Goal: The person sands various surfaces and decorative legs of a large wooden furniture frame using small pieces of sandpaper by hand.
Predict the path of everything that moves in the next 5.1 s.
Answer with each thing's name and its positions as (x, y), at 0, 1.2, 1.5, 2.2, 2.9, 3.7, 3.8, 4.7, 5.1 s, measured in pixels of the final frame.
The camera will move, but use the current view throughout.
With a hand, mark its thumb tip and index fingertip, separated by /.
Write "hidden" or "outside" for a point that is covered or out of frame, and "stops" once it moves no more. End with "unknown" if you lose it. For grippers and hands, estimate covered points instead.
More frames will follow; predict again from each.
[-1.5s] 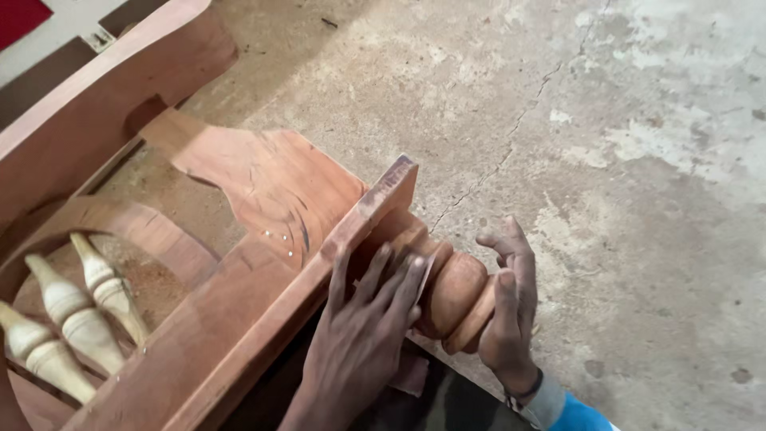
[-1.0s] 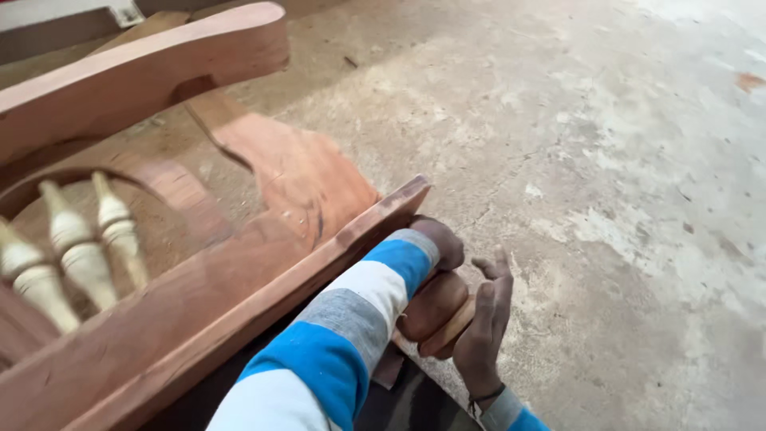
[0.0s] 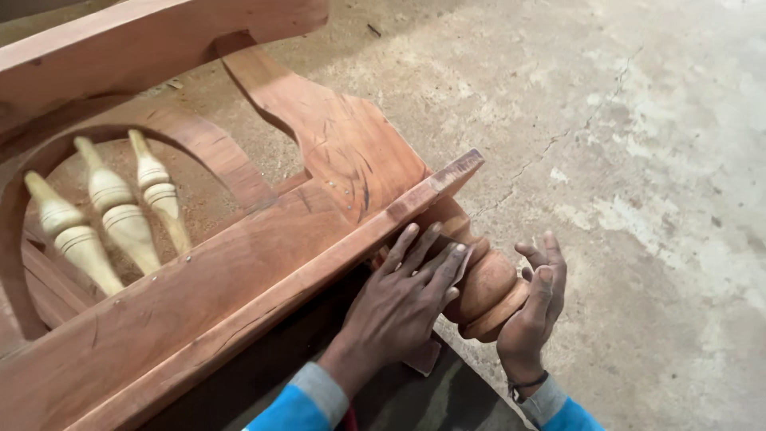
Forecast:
small piece of brown sandpaper: (460, 261) hidden hidden (503, 276) (483, 270) (462, 264) (498, 213) hidden hidden
left hand: (456, 293)/(460, 244) (479, 299)/(498, 260) (499, 265)/(488, 268) (498, 297)/(504, 255) (496, 322)/(498, 277) (351, 325)/(331, 318) (294, 307)/(265, 289) (337, 293)/(310, 211) (326, 279)/(315, 215)
right hand: (550, 270)/(549, 235) (547, 273)/(546, 236) (550, 277)/(553, 240) (561, 276)/(564, 240) (561, 279)/(565, 243) (484, 272)/(481, 263) (500, 215)/(497, 199) (438, 285)/(423, 266) (433, 282)/(425, 272)

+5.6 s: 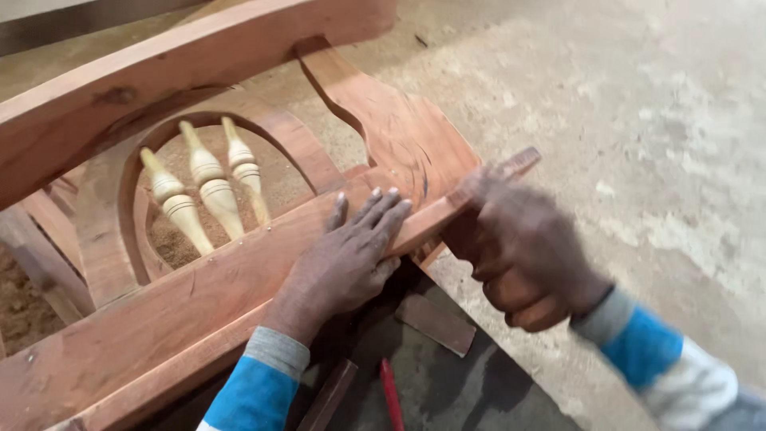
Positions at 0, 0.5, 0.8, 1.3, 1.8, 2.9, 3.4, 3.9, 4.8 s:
small piece of brown sandpaper: (472, 187) (453, 195) (456, 188) hidden hidden (520, 155) (480, 178) (437, 203) hidden
left hand: (393, 261)/(403, 201) (398, 258)/(409, 201) (398, 259)/(409, 205) (399, 260)/(407, 206) (402, 263)/(413, 209) (401, 262)/(409, 209) (396, 257)/(409, 206) (397, 260)/(404, 212) (303, 313)/(284, 265)
right hand: (492, 221)/(482, 197) (470, 231)/(458, 207) (473, 214)/(463, 210) (493, 169)/(492, 168) (527, 153)/(512, 146) (515, 182)/(513, 154) (493, 257)/(487, 253) (452, 233)/(434, 209) (420, 238)/(397, 212)

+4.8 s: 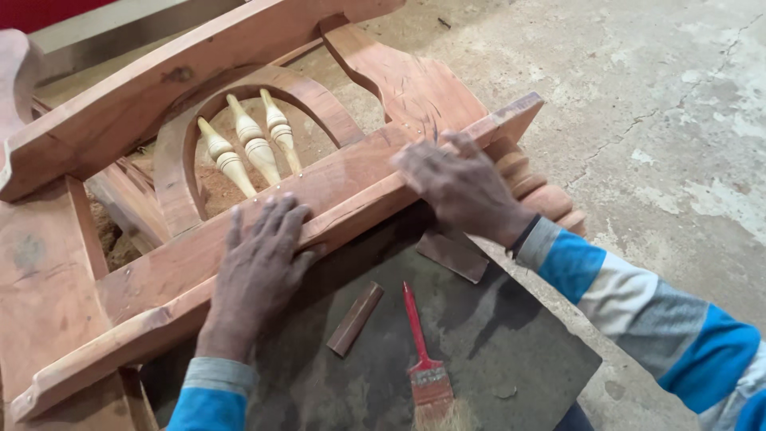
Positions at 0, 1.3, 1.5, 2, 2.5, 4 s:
left hand: (320, 247)/(302, 207) (237, 320)/(175, 266) (232, 313)/(177, 260) (236, 314)/(165, 271) (238, 315)/(154, 268) (233, 309)/(160, 259)
right hand: (418, 175)/(396, 153) (436, 184)/(427, 149) (285, 291)/(271, 253) (400, 189)/(395, 157) (397, 181)/(395, 176) (349, 228)/(346, 193)

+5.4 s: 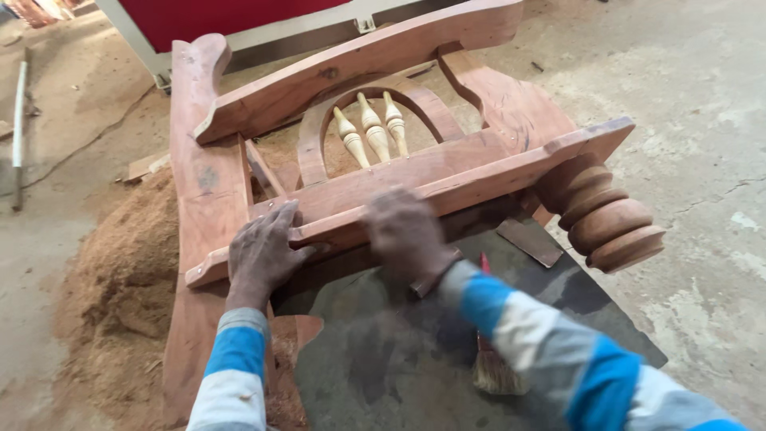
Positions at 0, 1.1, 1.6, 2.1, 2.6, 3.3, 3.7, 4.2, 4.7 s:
small piece of brown sandpaper: hidden hidden hidden hidden hidden hidden hidden (255, 289) (229, 303)
left hand: (327, 249)/(294, 215) (331, 253)/(296, 208) (333, 256)/(302, 228) (331, 254)/(300, 221) (336, 253)/(303, 224) (268, 268)/(199, 249) (265, 268)/(200, 267) (247, 287)/(211, 270) (205, 291)/(208, 277)
right hand: (366, 219)/(377, 224) (445, 215)/(449, 187) (491, 192)/(487, 166) (336, 249)/(334, 220) (430, 217)/(424, 194) (352, 238)/(342, 224) (267, 262)/(249, 238) (259, 297)/(237, 274) (269, 364)/(243, 335)

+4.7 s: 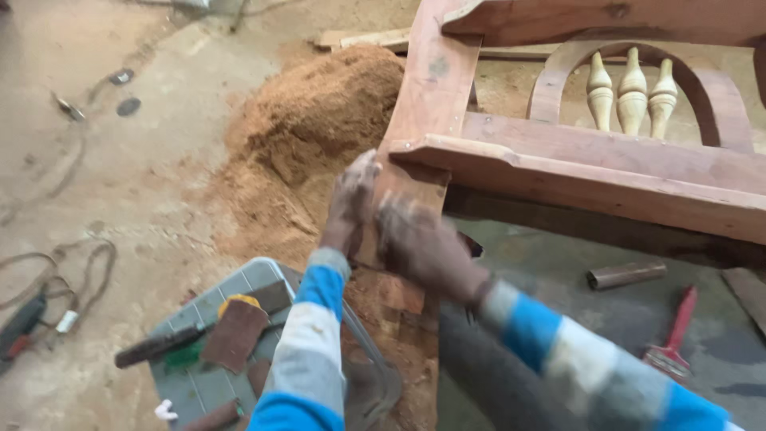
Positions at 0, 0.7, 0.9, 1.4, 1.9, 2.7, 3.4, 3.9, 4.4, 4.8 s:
small piece of brown sandpaper: (398, 188) (363, 187) (390, 206) (375, 207) (420, 223) hidden hidden (383, 321) hidden hidden
left hand: (375, 167)/(378, 157) (369, 198)/(368, 174) (444, 256)/(400, 204) (421, 252)/(380, 195) (464, 307)/(425, 223) (431, 230)/(388, 182) (426, 238)/(390, 192) (404, 325)/(404, 323) (404, 312)/(402, 311) (420, 306)/(417, 303)
right hand: (399, 258)/(389, 222) (392, 250)/(382, 199) (473, 189)/(451, 156) (487, 146)/(496, 131) (477, 144)/(491, 125) (477, 152)/(497, 149) (465, 160)/(490, 137) unknown

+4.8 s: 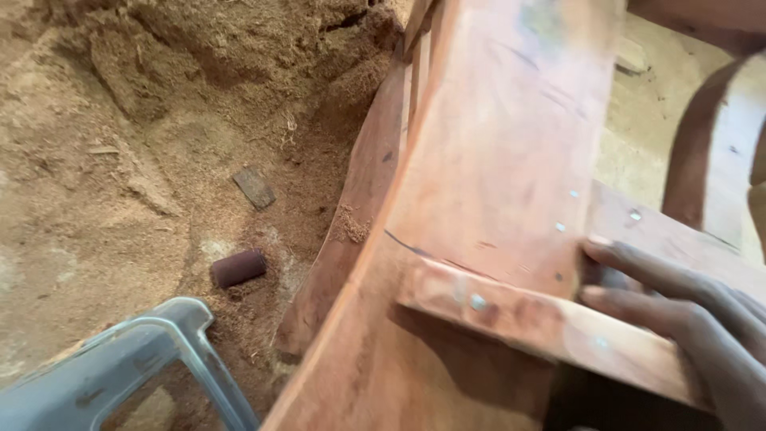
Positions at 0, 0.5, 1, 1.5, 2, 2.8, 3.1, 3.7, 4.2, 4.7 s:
small piece of brown sandpaper: hidden hidden (409, 336) (485, 408) (551, 385) hidden hidden hidden hidden hidden
left hand: (369, 312)/(365, 306) (373, 330)/(363, 314) (392, 364)/(411, 316) outside/(481, 367) (523, 409)/(545, 341) (470, 346)/(505, 276) (491, 360)/(532, 292) outside/(567, 425) outside outside/(522, 394)
right hand: (565, 403)/(596, 308) (568, 263)/(607, 183) (569, 276)/(599, 192) (617, 343)/(649, 251) (677, 373)/(707, 277) (667, 375)/(694, 282) (635, 355)/(667, 286) (683, 401)/(681, 295) (744, 329)/(643, 265) (724, 338)/(655, 283)

